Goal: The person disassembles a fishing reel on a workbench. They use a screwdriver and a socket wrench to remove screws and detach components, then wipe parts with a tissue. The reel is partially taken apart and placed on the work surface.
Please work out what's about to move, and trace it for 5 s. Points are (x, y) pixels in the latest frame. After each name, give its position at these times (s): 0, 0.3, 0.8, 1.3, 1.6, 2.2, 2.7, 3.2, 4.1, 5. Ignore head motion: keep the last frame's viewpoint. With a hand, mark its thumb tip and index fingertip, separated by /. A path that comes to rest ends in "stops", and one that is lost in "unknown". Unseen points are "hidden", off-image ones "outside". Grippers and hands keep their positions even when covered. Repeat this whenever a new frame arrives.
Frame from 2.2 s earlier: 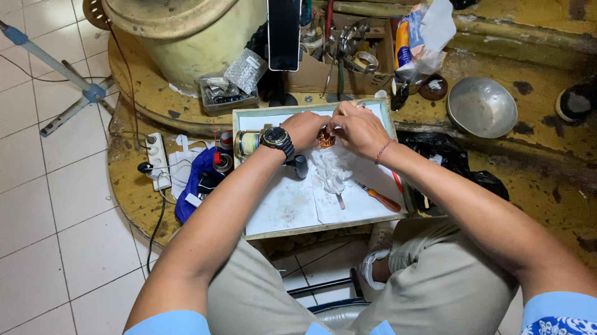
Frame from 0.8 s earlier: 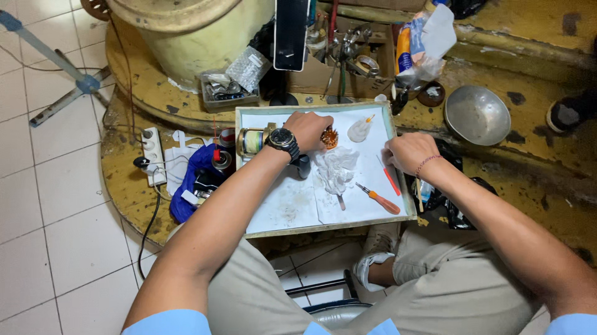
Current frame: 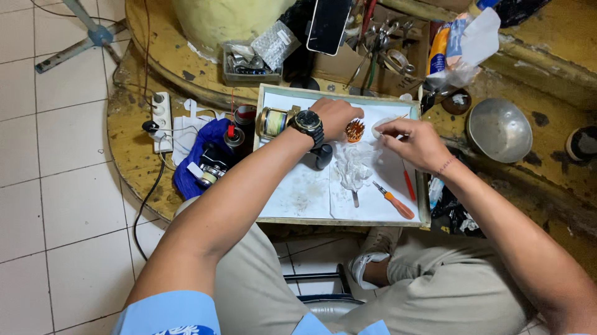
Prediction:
gold fishing reel: (278, 122) (278, 122) (278, 122) (278, 122) (278, 122) (278, 122) (278, 122) (278, 122) (278, 122) (264, 108)
orange screwdriver bit holder: (354, 130) (352, 123) (346, 119) (365, 115) (381, 114) (411, 97) (457, 88) (506, 85) (510, 92) (466, 66)
clear bit holder cover with orange tip: (382, 128) (382, 127) (384, 125) (386, 123) (376, 106) (364, 121) (396, 97) (435, 94) (502, 91) (481, 54)
left hand: (346, 139)/(360, 116) (342, 138)/(356, 116) (343, 138)/(355, 117) (345, 138)/(358, 115) (344, 136)/(351, 116) (310, 103)/(313, 87) (320, 116)/(323, 99) (370, 156)/(363, 147) (317, 112)/(313, 86) (269, 114)/(273, 89)
right hand: (383, 137)/(378, 130) (367, 138)/(364, 133) (368, 134)/(361, 132) (389, 129)/(394, 108) (373, 111)/(378, 90) (359, 129)/(363, 117) (366, 111)/(378, 93) (385, 109)/(400, 89) (466, 116)/(472, 107) (394, 138)/(393, 136)

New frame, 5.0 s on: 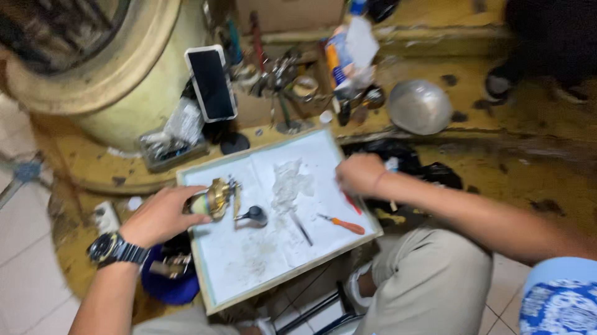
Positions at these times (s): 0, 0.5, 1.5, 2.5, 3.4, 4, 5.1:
gold fishing reel: (213, 201) (156, 266) (247, 205) (262, 184) (267, 200) (250, 207) (267, 222)
crumpled white tissue: (290, 187) (290, 187) (315, 203) (349, 244) (330, 288) stops
orange-handled screwdriver: (344, 224) (344, 224) (344, 224) hidden hidden (337, 250) (298, 213)
metal tweezers: (301, 229) (301, 229) (301, 229) (292, 238) (327, 245) hidden hidden
left hand: (206, 218)/(206, 190) (153, 296)/(145, 255) (235, 238)/(229, 204) (262, 221)/(244, 189) (259, 237)/(250, 202) (249, 248)/(242, 196) (248, 251)/(264, 221)
right hand: (341, 185)/(340, 182) (290, 235)/(292, 231) (324, 191)/(322, 191) (296, 253)/(305, 249) (330, 254)/(337, 250) (305, 234)/(308, 239) (273, 228)/(275, 220)

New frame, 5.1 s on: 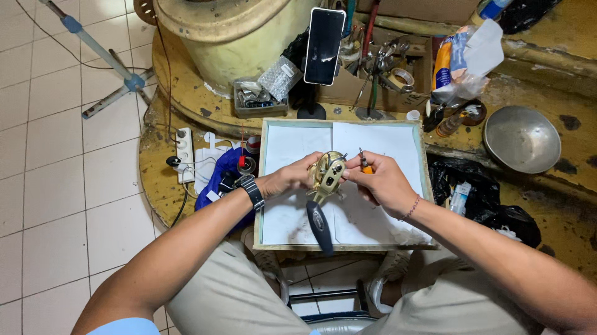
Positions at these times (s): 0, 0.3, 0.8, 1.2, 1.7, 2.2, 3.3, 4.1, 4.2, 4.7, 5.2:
gold fishing reel: (326, 173) (317, 167) (308, 156) (302, 136) (315, 140) (316, 165) stops
orange-handled screwdriver: (367, 169) (352, 166) (360, 181) (403, 157) (395, 150) (368, 177) (357, 175) stops
left hand: (320, 185)/(335, 166) (337, 193)/(322, 166) (326, 174)/(297, 155) (308, 141)/(304, 148) (338, 156)/(301, 132) (334, 189)/(306, 164) (331, 185)/(307, 160) (332, 185)/(312, 166) (331, 185)/(312, 166) (336, 182)/(311, 165) (336, 181)/(309, 164)
right hand: (344, 173)/(347, 168) (329, 169)/(331, 167) (330, 190)/(332, 175) (373, 152)/(373, 131) (384, 153)/(377, 140) (359, 178)/(354, 169) (350, 175)/(346, 171) (348, 176)/(347, 183) (350, 175)/(349, 182) (353, 170)/(367, 177) (348, 178)/(354, 167)

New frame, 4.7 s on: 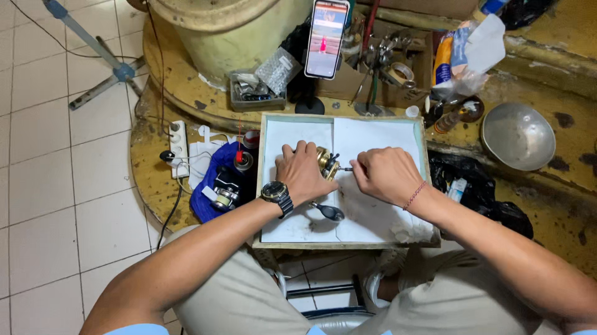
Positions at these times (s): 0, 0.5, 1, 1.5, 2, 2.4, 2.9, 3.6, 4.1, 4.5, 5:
gold fishing reel: (323, 163) (321, 161) (321, 160) (320, 161) (320, 160) (321, 159) (322, 158) (316, 152) (301, 123) (296, 112) (287, 113)
orange-handled screwdriver: (362, 170) (362, 170) (359, 169) (356, 169) (355, 168) (353, 166) (356, 168) (367, 158) hidden hidden hidden
left hand: (339, 180)/(314, 162) (339, 179)/(311, 161) (343, 177)/(311, 161) (342, 179)/(311, 161) (340, 177)/(311, 160) (340, 176)/(311, 160) (337, 176)/(311, 160) (334, 172)/(307, 150) (324, 142)/(302, 133) (316, 126)/(299, 127) (310, 125)/(294, 120)
right hand: (357, 168)/(371, 175) (352, 177)/(358, 166) (347, 179)/(347, 164) (350, 169)/(346, 163) (353, 174)/(348, 163) (352, 172)/(347, 164) (362, 168)/(342, 168) (359, 163)/(349, 150) (318, 169)/(323, 155) (322, 175)/(321, 154) (298, 155)/(306, 155)

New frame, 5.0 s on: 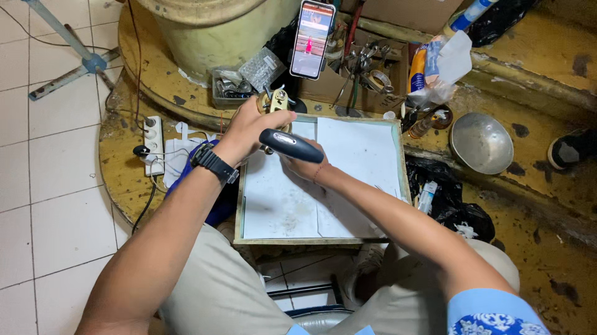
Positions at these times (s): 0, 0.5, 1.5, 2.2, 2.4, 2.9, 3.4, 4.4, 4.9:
gold fishing reel: (272, 106) (282, 109) (314, 147) (307, 159) (308, 161) (308, 162) (321, 190) (317, 163) (327, 160)
orange-handled screwdriver: hidden (330, 121) (380, 143) (381, 150) (381, 153) (382, 160) stops
left hand: (296, 119)/(279, 115) (305, 124)/(288, 118) (324, 174)/(307, 156) (320, 180)/(297, 160) (326, 182)/(297, 159) (326, 182)/(295, 159) (334, 215)/(308, 178) (331, 188)/(311, 168) (337, 185)/(324, 165)
right hand: (281, 151)/(289, 152) (323, 128)/(326, 124) (371, 151)/(375, 140) (341, 148)/(335, 140) (325, 169)/(323, 157) (323, 169)/(326, 160) (303, 150)/(303, 141) (353, 120)/(350, 119) (419, 141)/(414, 136)

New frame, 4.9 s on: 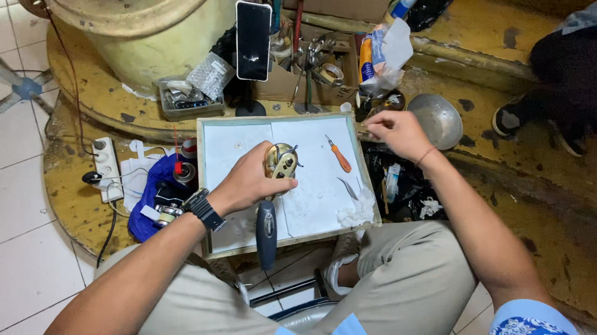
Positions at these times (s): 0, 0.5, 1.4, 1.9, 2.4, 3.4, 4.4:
gold fishing reel: (280, 162) (263, 148) (275, 142) (274, 140) (286, 147) (263, 147) (256, 148)
socket wrench with yellow and black handle: hidden hidden hidden (382, 172) (378, 173) (456, 122) (321, 150)
left hand: (292, 186)/(278, 166) (281, 168)/(262, 153) (299, 155)/(281, 147) (294, 150)/(278, 143) (306, 162)/(288, 154) (280, 157)/(266, 149) (275, 170)/(249, 149)
right hand: (370, 129)/(365, 125) (396, 179)/(396, 185) (376, 183)/(380, 176) (379, 179)/(386, 176) (374, 177)/(377, 180) (484, 117)/(455, 118) (340, 169)/(329, 149)

